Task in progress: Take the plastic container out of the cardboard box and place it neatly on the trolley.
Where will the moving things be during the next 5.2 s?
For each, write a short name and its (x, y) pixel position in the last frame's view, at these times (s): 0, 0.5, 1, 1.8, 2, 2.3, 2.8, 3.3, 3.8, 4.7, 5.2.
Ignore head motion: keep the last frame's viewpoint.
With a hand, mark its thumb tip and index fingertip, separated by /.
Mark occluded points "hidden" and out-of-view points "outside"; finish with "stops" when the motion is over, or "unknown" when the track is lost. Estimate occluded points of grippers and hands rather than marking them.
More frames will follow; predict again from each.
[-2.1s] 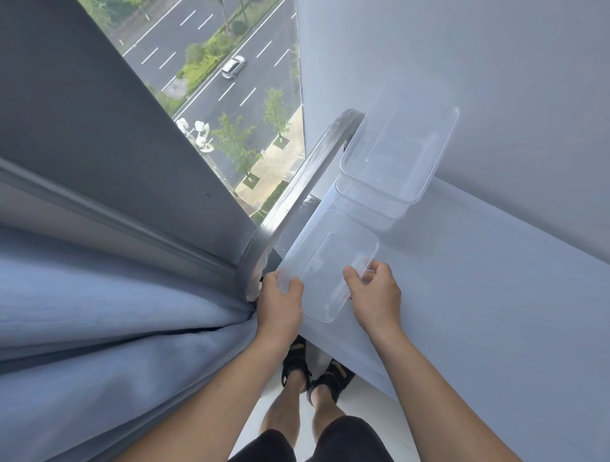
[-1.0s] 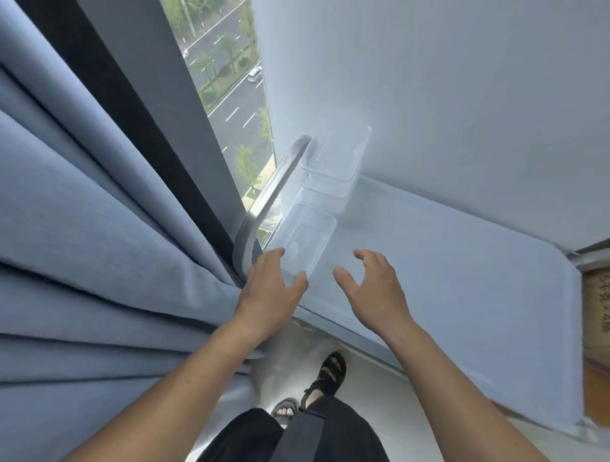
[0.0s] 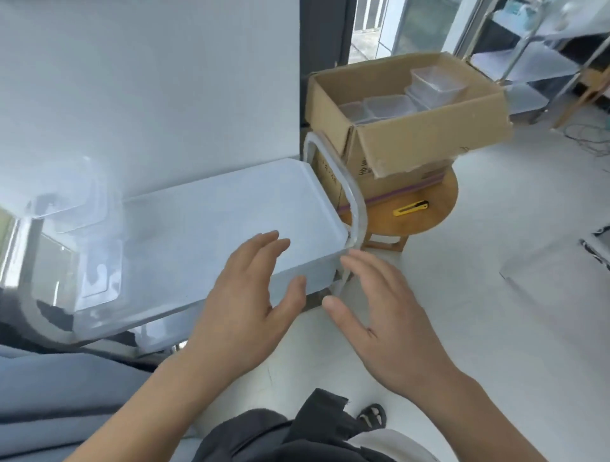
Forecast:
clear plastic container: hidden hidden (370, 127) (370, 127) (370, 127) (370, 127) (370, 127) (371, 134) (383, 83) (375, 62) (357, 80)
left hand: (302, 278)/(288, 236) (502, 240)/(463, 212) (516, 138)/(490, 134) (471, 90)/(446, 85) (451, 74)/(419, 79) (406, 84)/(386, 84) (381, 96)/(361, 99) (379, 100)/(358, 100) (383, 85)/(365, 85) (375, 73)/(357, 68) (359, 90)/(345, 90)
right hand: (330, 296)/(335, 252) (552, 249)/(527, 221) (563, 132)/(546, 127) (506, 82)/(481, 87) (478, 78)/(455, 81) (432, 78)/(420, 74) (375, 120)/(365, 120) (371, 130)/(368, 131) (385, 90)/(384, 91) (376, 73)/(375, 85) (352, 119)/(343, 104)

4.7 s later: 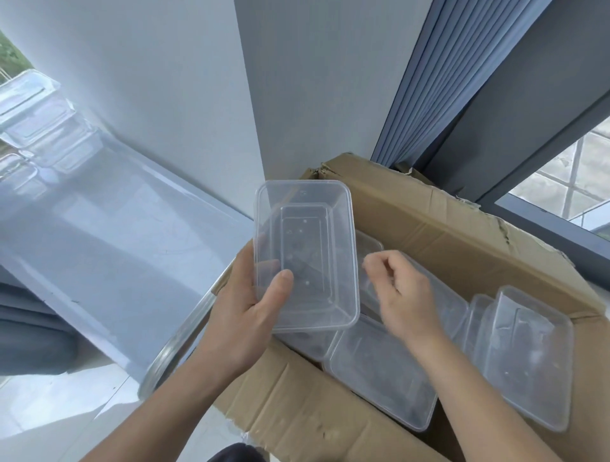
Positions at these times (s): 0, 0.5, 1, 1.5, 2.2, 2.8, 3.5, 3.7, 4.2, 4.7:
clear plastic container: (306, 255) (295, 244) (295, 241) (266, 236) (197, 362) outside hidden hidden outside outside
clear plastic container: (366, 248) (352, 254) (348, 273) (346, 259) (356, 381) outside hidden hidden outside outside
left hand: (287, 272)/(281, 233) (276, 261)/(270, 239) (275, 259)/(269, 236) (252, 255)/(245, 233) (159, 408)/(159, 325) unknown
right hand: (368, 256)/(362, 266) (338, 262)/(364, 230) (328, 281)/(354, 258) (344, 275)/(378, 239) (360, 407)/(397, 378) outside unknown

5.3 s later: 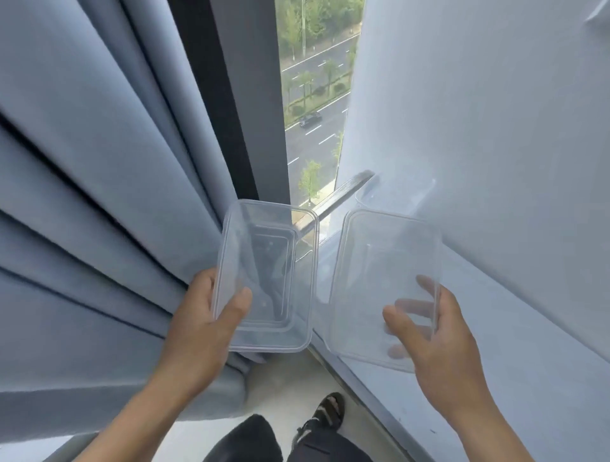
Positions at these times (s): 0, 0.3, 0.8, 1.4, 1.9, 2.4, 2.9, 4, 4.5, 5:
clear plastic container: (266, 276) (277, 258) (284, 257) (289, 256) (294, 256) (327, 245) (342, 247) stops
clear plastic container: (385, 290) (377, 267) (347, 252) (345, 257) (347, 256) hidden hidden hidden hidden (333, 273)
left hand: (254, 288)/(242, 283) (262, 265)/(262, 254) (267, 260)/(270, 254) (272, 258)/(274, 253) (278, 256)/(278, 249) (308, 245)/(310, 236) (329, 239)/(326, 232) (330, 238)/(316, 216) (340, 263)/(343, 231) outside/(473, 414)
right hand: (391, 304)/(416, 271) (378, 277)/(401, 265) (338, 257)/(359, 275) (332, 261)/(350, 283) (337, 262)/(358, 279) (385, 249)/(372, 259) (360, 252)/(368, 252) (359, 258)/(372, 262) (374, 280)/(397, 276) outside

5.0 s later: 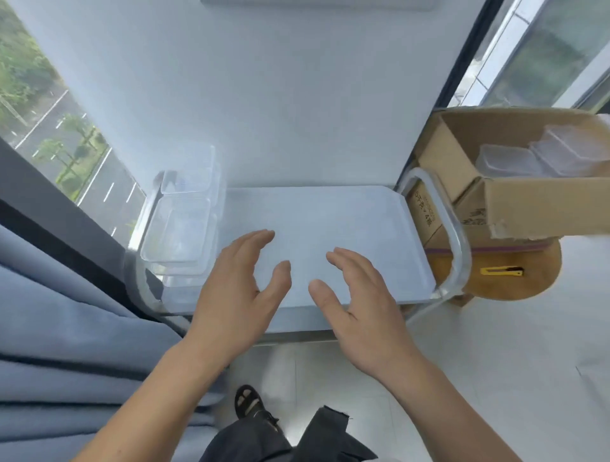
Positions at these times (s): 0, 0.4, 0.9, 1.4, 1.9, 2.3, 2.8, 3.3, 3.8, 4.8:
clear plastic container: hidden hidden hidden (546, 178) (546, 178) (546, 178) (546, 178) (546, 178) (544, 184) (601, 115)
left hand: (285, 260)/(275, 225) (492, 348)/(477, 298) outside outside outside outside (573, 141)/(549, 132) (542, 151)/(520, 146) (533, 151)/(510, 147) (585, 112)/(567, 122)
right hand: (316, 282)/(324, 246) (555, 388)/(521, 326) outside outside outside outside (593, 136)/(570, 135) (531, 172)/(511, 165) (525, 176)/(509, 170) (598, 122)/(589, 121)

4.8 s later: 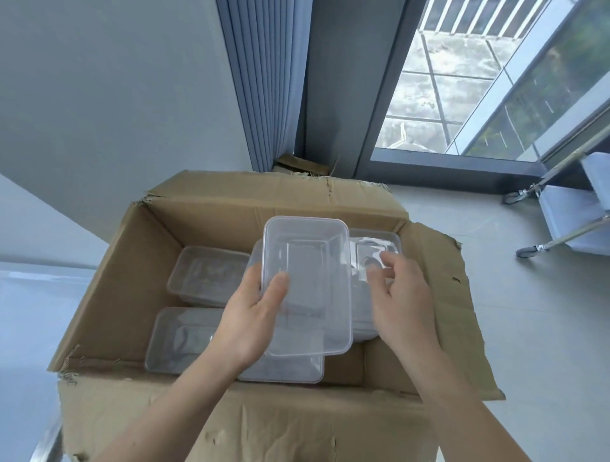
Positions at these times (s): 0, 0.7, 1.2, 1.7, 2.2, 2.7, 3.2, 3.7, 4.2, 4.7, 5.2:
clear plastic container: (307, 285) (297, 277) (285, 272) (171, 359) hidden hidden hidden hidden hidden outside outside
clear plastic container: (374, 271) (364, 274) (368, 262) (303, 288) outside hidden hidden outside outside outside outside
left hand: (286, 269)/(287, 268) (277, 261)/(280, 258) (263, 257)/(271, 260) (134, 355)/(158, 336) unknown
right hand: (372, 265)/(374, 253) (350, 277)/(401, 259) (351, 273)/(388, 248) (289, 307)/(323, 233) outside unknown

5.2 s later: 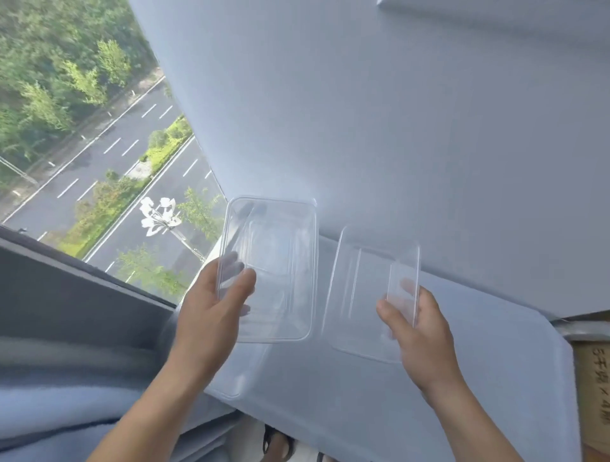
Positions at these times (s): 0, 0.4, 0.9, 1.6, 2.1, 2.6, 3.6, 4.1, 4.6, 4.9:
clear plastic container: (268, 270) (255, 245) (259, 236) (259, 231) (283, 219) (357, 272) (338, 266) stops
clear plastic container: (372, 293) (336, 272) (332, 270) (331, 269) (335, 288) stops
left hand: (250, 273)/(243, 250) (239, 247)/(237, 232) (244, 236)/(242, 225) (244, 232)/(240, 222) (270, 220)/(262, 208) (333, 294)/(315, 283) (313, 300)/(319, 298) (332, 312)/(329, 307) (377, 360)/(353, 310) outside/(393, 424)
right hand: (379, 301)/(394, 280) (343, 278)/(357, 269) (338, 278)/(350, 273) (338, 279)/(350, 282) (351, 226)/(345, 216) (370, 269)/(379, 281) (353, 267)/(361, 283) (366, 271)/(376, 264) (418, 359)/(431, 315) outside

